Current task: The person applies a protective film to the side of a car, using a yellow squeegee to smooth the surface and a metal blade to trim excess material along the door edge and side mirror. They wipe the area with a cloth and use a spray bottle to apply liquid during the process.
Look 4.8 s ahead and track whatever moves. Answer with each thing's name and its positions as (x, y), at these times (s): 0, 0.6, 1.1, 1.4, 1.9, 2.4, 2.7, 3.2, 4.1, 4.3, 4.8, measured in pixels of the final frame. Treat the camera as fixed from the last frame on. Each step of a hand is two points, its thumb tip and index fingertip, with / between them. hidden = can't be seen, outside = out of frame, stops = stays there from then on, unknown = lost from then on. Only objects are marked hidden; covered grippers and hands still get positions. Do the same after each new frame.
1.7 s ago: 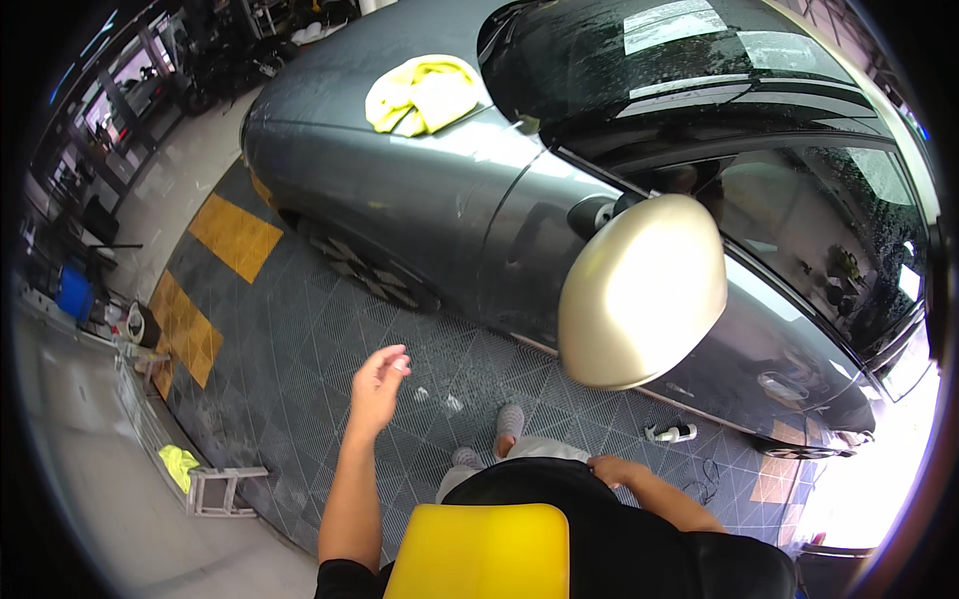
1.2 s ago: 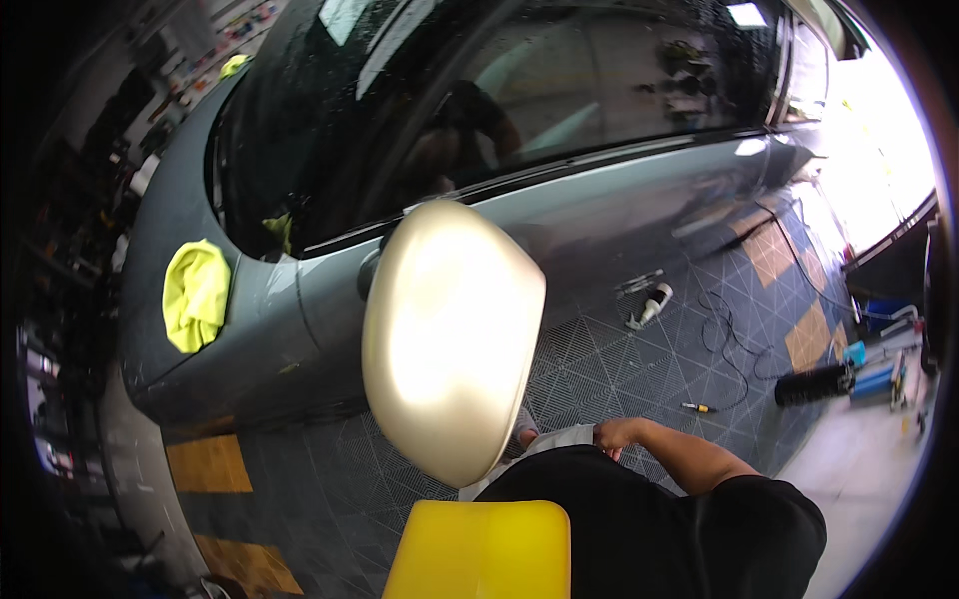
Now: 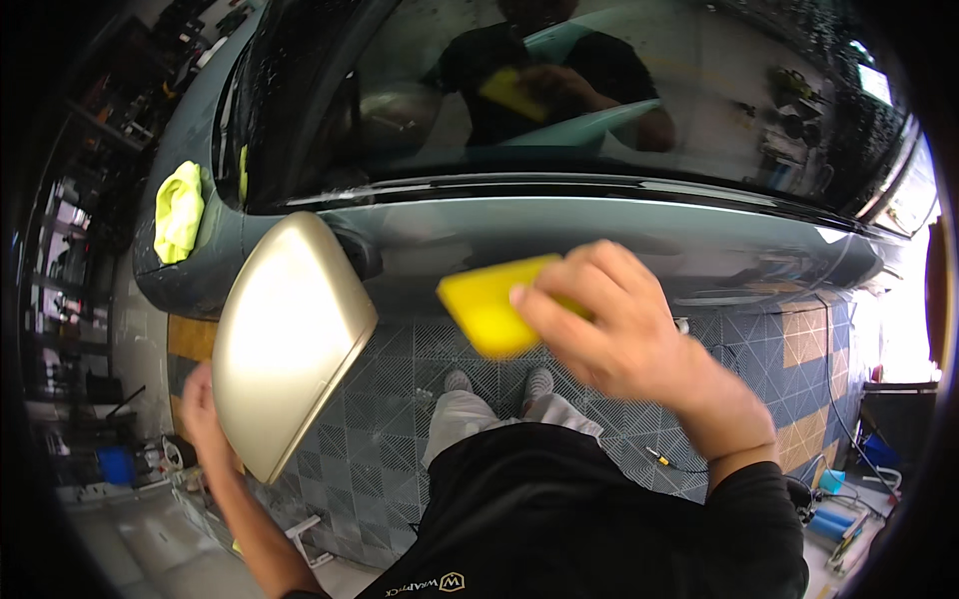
yellow squeegee: (506, 304) (425, 269) (386, 253) (487, 293) (318, 246) (430, 275) (493, 269) (446, 308) hidden hidden (427, 303)
clear protective film: (348, 195) (346, 177) (335, 179) (345, 181) (303, 164) (345, 173) (352, 178) (346, 188) (339, 203) (340, 202) (352, 188)
left hand: (214, 388)/(212, 374) (337, 198)/(351, 170) (323, 201)/(326, 186) (328, 207)/(330, 185) (288, 177)/(294, 161) (315, 193)/(313, 176) (328, 197)/(320, 191) (334, 193)/(327, 195) (324, 202)/(317, 211) (321, 203)/(313, 211) (328, 193)/(320, 225)
right hand: (548, 350)/(526, 313) (439, 263)/(421, 229) (401, 218)/(398, 205) (443, 229)/(432, 208) (355, 211)/(357, 201) (433, 205)/(434, 181) (472, 219)/(473, 189) (456, 269)/(420, 224) (421, 272)/(388, 223) (416, 271)/(373, 215) (429, 230)/(421, 196)

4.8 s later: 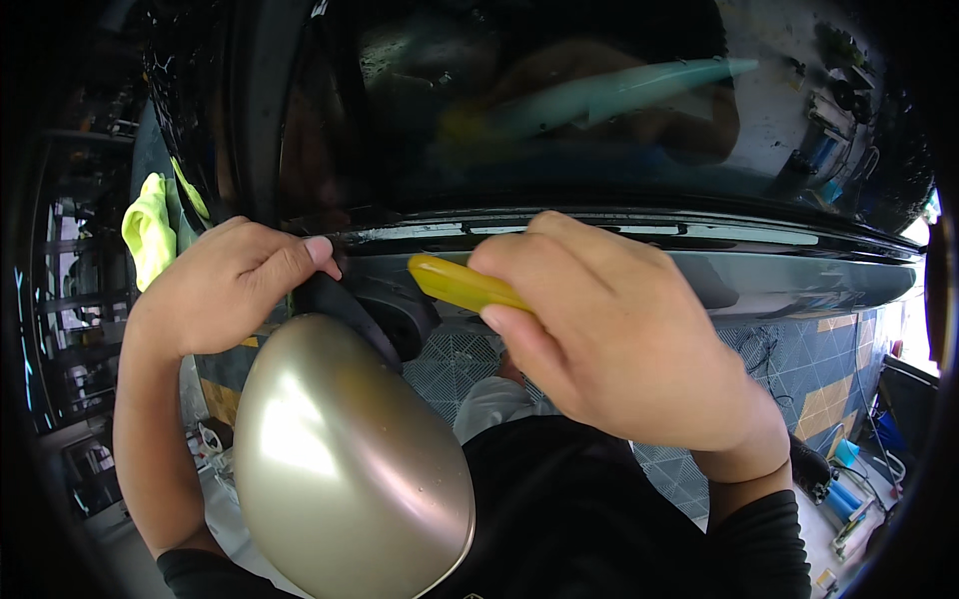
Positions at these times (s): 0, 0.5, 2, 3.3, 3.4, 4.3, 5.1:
yellow squeegee: (465, 285) (347, 258) (535, 344) (437, 274) (394, 262) (545, 356) (391, 263)
clear protective film: (357, 244) (284, 245) (315, 249) (332, 251) (332, 251) (344, 240) (341, 257)
left hand: (320, 240)/(320, 273) (193, 382)/(233, 311) (278, 252)/(269, 230) (247, 330)/(253, 310) (251, 334)/(258, 311) (310, 229)/(303, 237) (312, 245)/(311, 240)
right hand: (510, 321)/(492, 268) (401, 282)/(402, 245) (575, 357)/(518, 289) (461, 298)/(482, 283) (426, 294)/(453, 278) (571, 370)/(575, 332) (431, 301)/(443, 286)

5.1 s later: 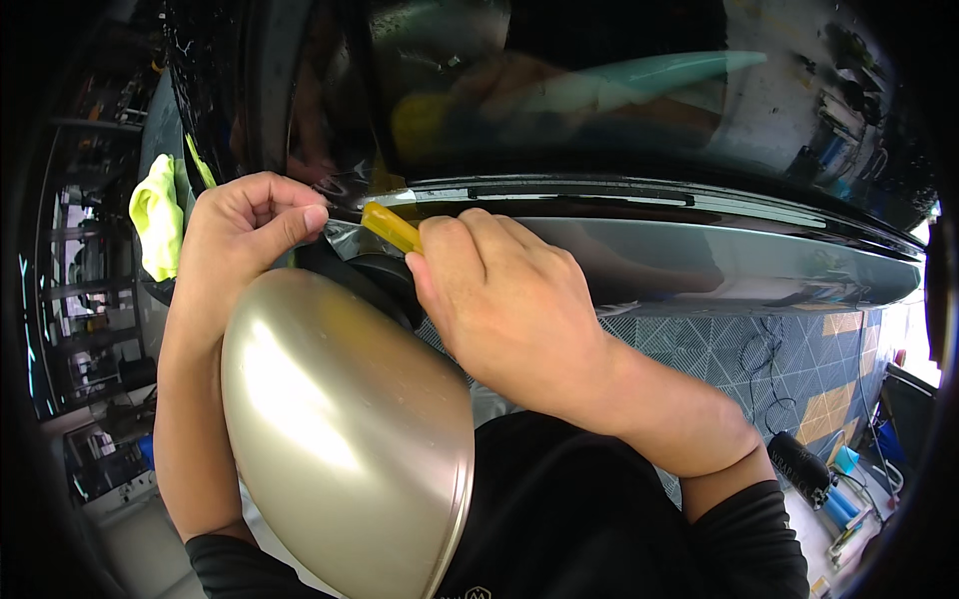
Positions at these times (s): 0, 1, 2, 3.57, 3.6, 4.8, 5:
yellow squeegee: (394, 229) (466, 242) (232, 166) (903, 317) (903, 314) (833, 364) (819, 382)
neon yellow cloth: (157, 217) (157, 217) (154, 211) (536, 248) (525, 237) (559, 277) (518, 286)
left hand: (318, 213)/(317, 209) (289, 277)/(343, 237) (176, 244)/(166, 221) (446, 212)/(391, 212) (418, 203)/(372, 206) (583, 275)/(541, 264) (444, 277)/(419, 269)
right hand: (432, 269)/(445, 253) (503, 272)/(520, 253) (341, 205)/(340, 190) (888, 284)/(881, 258) (886, 281)/(880, 256) (823, 334)/(824, 319) (814, 353)/(815, 338)

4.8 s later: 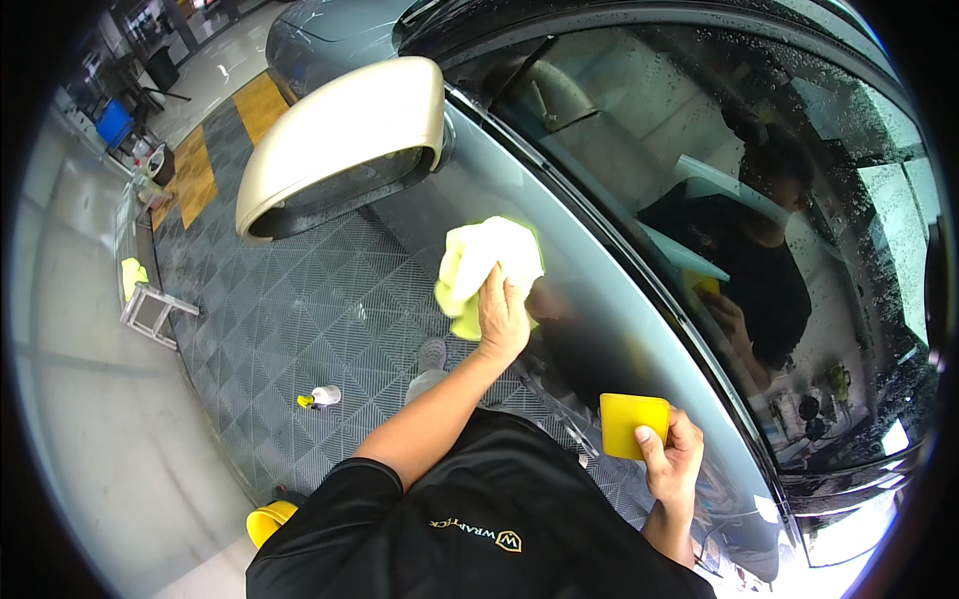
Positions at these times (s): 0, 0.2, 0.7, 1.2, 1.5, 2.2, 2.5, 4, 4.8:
yellow squeegee: (634, 425) (614, 441) (483, 426) (357, 351) (311, 257) (341, 27) (339, 10) stops
metal utility knife: hidden hidden hidden hidden hidden hidden hidden (318, 161) (92, 372)
neon yellow cloth: (487, 270) (454, 267) (354, 261) (231, 153) outside (353, 9) stops
left hand: (504, 267)/(488, 243) (435, 201)/(425, 190) (317, 265)/(327, 257) (189, 133)/(201, 120) outside (161, 55)/(159, 65) (169, 43)/(161, 56) (440, 19)/(449, 18) (487, 60)/(502, 66)
right hand: (636, 431)/(644, 422) (619, 445)/(627, 437) (496, 425)/(501, 416) (372, 362)/(376, 349) (317, 265)/(326, 256) (366, 16)/(387, 11) (286, 183)/(296, 186) (289, 156)/(298, 155) (119, 341)/(136, 354)

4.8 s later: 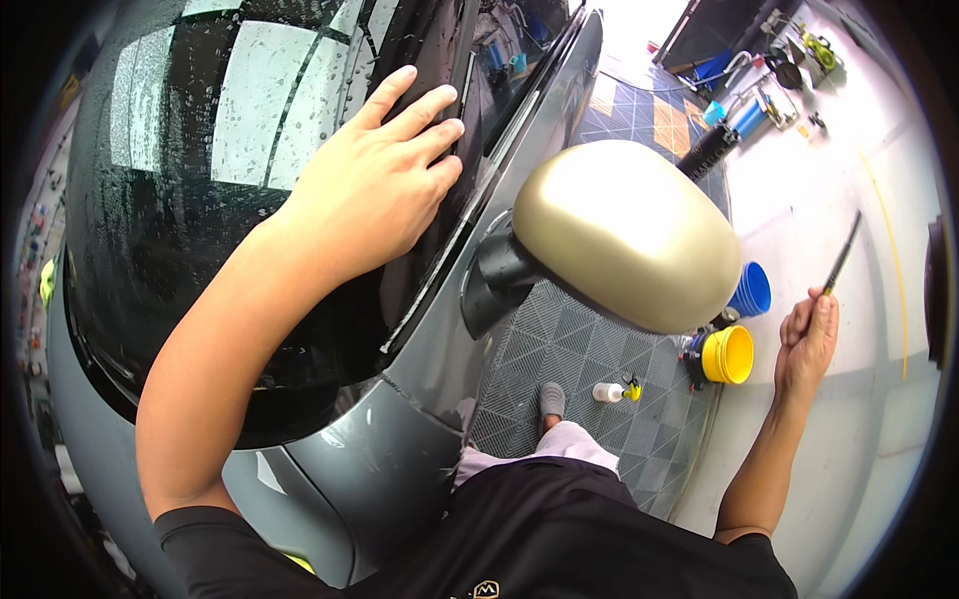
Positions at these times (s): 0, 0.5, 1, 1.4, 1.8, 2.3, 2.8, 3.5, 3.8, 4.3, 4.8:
metal utility knife: (839, 262) (645, 124) (537, 142) (511, 180) (500, 199) (501, 196) (501, 193) (499, 195) (501, 194) (504, 188) (508, 183)
left hand: (426, 185)/(441, 160) (360, 334)/(354, 296) (559, 365)/(540, 365) (536, 210)/(509, 219) (518, 205)/(490, 226) (519, 199)/(494, 218) stops
right hand: (820, 300)/(810, 287) (664, 148)/(655, 137) (569, 130)/(554, 114) (543, 163)/(515, 153) (536, 173)/(508, 169) (535, 172)/(509, 168) (527, 168)/(503, 166) (529, 167)/(503, 167) (533, 161)/(504, 164) (538, 155)/(508, 156) (542, 144)/(511, 150)

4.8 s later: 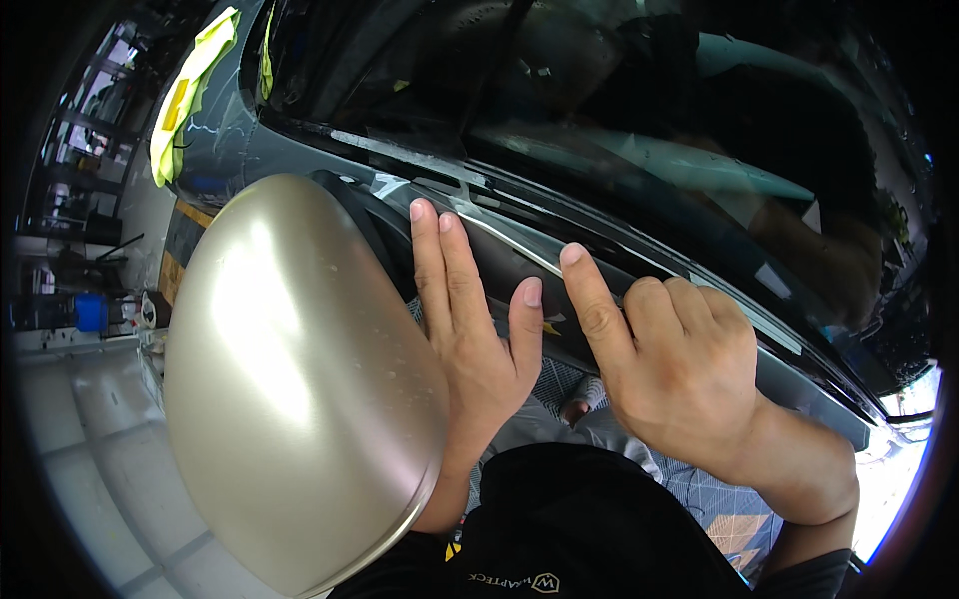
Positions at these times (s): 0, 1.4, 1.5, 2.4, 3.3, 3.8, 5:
metal utility knife: (517, 246) (504, 230) (514, 232) (536, 259) (544, 259) (558, 267) (549, 267)
left hand: (520, 280)/(448, 214) (153, 297)/(159, 280) (152, 219)/(162, 205) (384, 183)/(298, 159) (383, 185)/(300, 159) (379, 183)/(301, 163) (343, 146)/(370, 105)
right hand: (633, 329)/(583, 245) (606, 323)/(573, 250) (604, 326)/(576, 254) (625, 348)/(602, 262) (649, 343)/(611, 257) (657, 341)/(625, 262) (635, 346)/(620, 265)

